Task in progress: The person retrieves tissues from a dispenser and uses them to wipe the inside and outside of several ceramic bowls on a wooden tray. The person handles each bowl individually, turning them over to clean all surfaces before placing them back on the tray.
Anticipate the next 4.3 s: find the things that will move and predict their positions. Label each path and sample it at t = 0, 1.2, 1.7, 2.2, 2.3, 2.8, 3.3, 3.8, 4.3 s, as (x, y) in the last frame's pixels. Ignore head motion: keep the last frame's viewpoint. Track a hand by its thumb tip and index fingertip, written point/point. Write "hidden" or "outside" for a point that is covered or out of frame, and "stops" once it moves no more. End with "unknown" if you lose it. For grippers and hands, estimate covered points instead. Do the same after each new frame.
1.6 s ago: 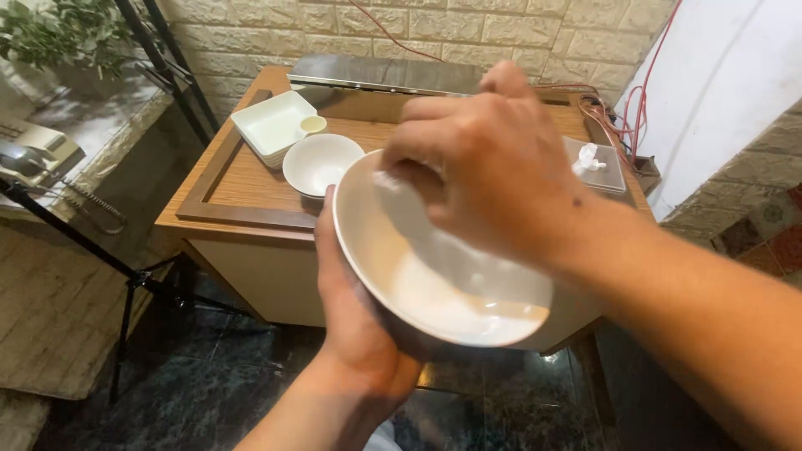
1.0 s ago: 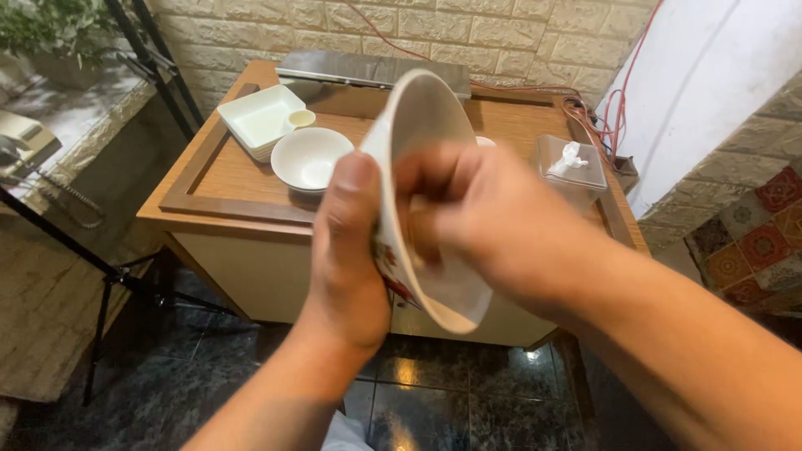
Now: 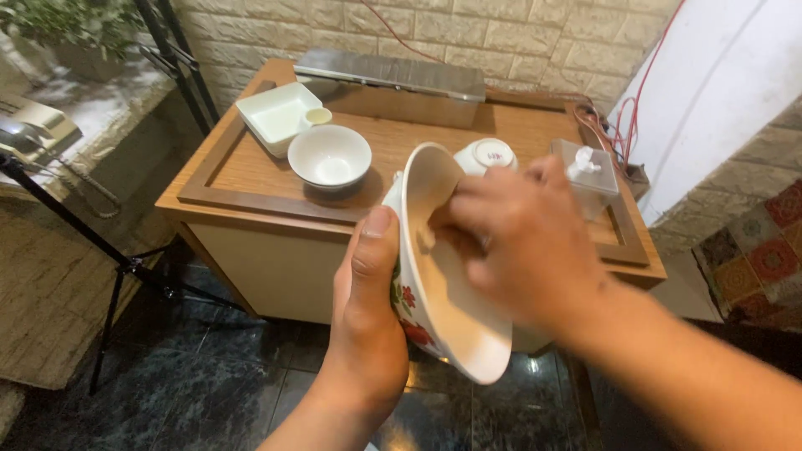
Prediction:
white ceramic bowl with rooster and flower pattern: (441, 266) (469, 281) (494, 300) (513, 300) (512, 295) (489, 293) (480, 271) (486, 278) (504, 302)
crumpled white tissue: (426, 238) hidden hidden hidden hidden hidden (513, 297) (513, 369) (537, 267)
left hand: (363, 211)/(421, 196) (472, 246)/(462, 231) (479, 258)/(476, 237) (527, 300)/(487, 233) (540, 301)/(493, 226) (487, 256)/(478, 236) (420, 221)/(472, 225) (444, 241)/(469, 230) (503, 268)/(489, 241)
right hand: (446, 241)/(433, 240) (456, 277)/(443, 273) (489, 311)/(500, 301) (522, 306)/(485, 300) (529, 287)/(489, 283) (497, 354)/(485, 354) (516, 314)/(502, 310) (501, 340)/(481, 342) (533, 287)/(497, 282)

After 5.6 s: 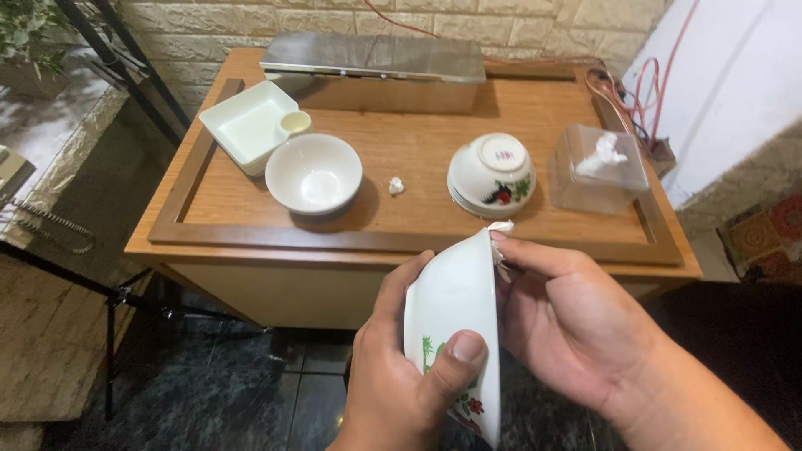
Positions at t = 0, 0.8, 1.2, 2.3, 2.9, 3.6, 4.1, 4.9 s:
white ceramic bowl with rooster and flower pattern: (454, 328) (332, 134) (302, 93) (300, 104) (279, 71) (304, 102) (289, 80) (296, 73)
crumpled white tissue: (500, 241) (317, 100) (316, 105) (312, 114) (299, 118) (301, 113) (302, 109) (316, 111)
left hand: (475, 344)/(428, 260) (272, 83)/(341, 102) (263, 55)/(307, 87) (260, 68)/(309, 89) (260, 41)/(289, 54) (273, 60)/(319, 89) (267, 47)/(298, 71) (277, 37)/(313, 62)
right hand: (501, 236)/(474, 241) (325, 101)/(327, 96) (297, 124)/(296, 129) (308, 111)/(309, 110) (287, 94)/(283, 99) (318, 133)/(326, 136) (287, 82)/(285, 89) (315, 112)/(316, 122)

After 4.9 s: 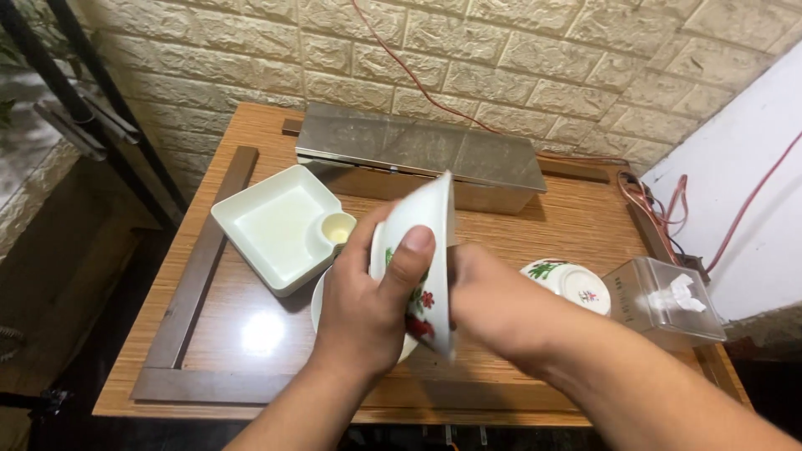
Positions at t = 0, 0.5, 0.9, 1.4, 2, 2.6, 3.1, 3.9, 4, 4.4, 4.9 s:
white ceramic bowl with rooster and flower pattern: (416, 263) (419, 263) (377, 278) (327, 251) (300, 277) (426, 350) (387, 272) (371, 282) (369, 283) (368, 282) (421, 233)
stack of white ceramic bowls: (338, 311) (338, 311) (338, 311) (338, 311) (338, 311) (338, 311) (338, 311) (338, 311) (338, 311) (361, 298) (360, 228)
crumpled white tissue: (452, 331) (458, 325) (523, 240) (480, 245) (371, 364) hidden hidden (426, 263) (430, 264) hidden hidden
left hand: (419, 231)/(417, 218) (391, 229)/(399, 230) (281, 242)/(360, 224) (169, 223)/(312, 185) (179, 270)/(280, 221) (323, 300)/(389, 282) (340, 276)/(331, 260) (325, 286)/(312, 271) (326, 287)/(312, 276) (333, 301)/(323, 286) (411, 263)/(353, 228)
right hand: (428, 308)/(418, 311) (455, 320)/(439, 316) (525, 244)/(506, 234) (484, 244)/(477, 229) (373, 345)/(373, 338) (465, 309)/(447, 303) (426, 264)/(425, 263) (406, 273)/(429, 259) (407, 273)/(432, 260) (401, 292)/(406, 286) (447, 235)/(432, 227)

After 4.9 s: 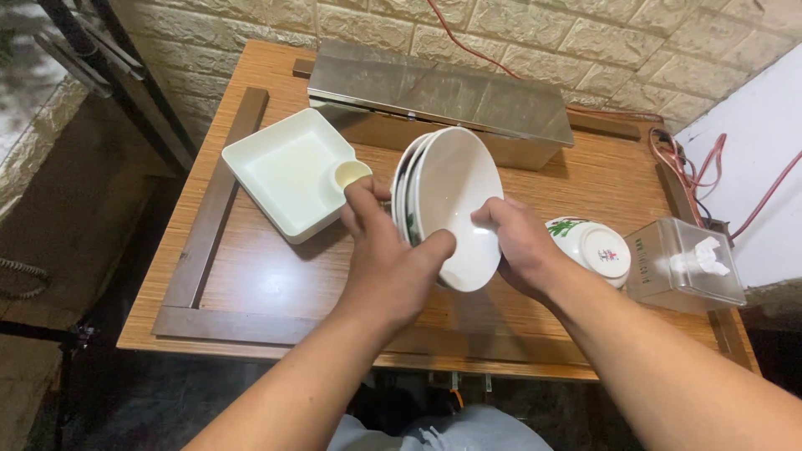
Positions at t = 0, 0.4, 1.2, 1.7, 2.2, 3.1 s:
white ceramic bowl with rooster and flower pattern: (454, 209) (431, 226) (393, 253) (398, 256) (506, 189) (468, 264)
stack of white ceramic bowls: (407, 200) (415, 242) (389, 288) (392, 315) (367, 276) (384, 272)
left hand: (444, 242)/(384, 198) (405, 238)/(373, 185) (355, 279)/(345, 228) (330, 236)/(352, 232) (327, 268)/(327, 248) (334, 259)/(359, 245)
right hand: (479, 215)/(463, 204) (473, 234)/(459, 234) (442, 249)/(463, 256) (453, 244)/(462, 253) (529, 229)/(520, 227) (486, 291)/(484, 298)

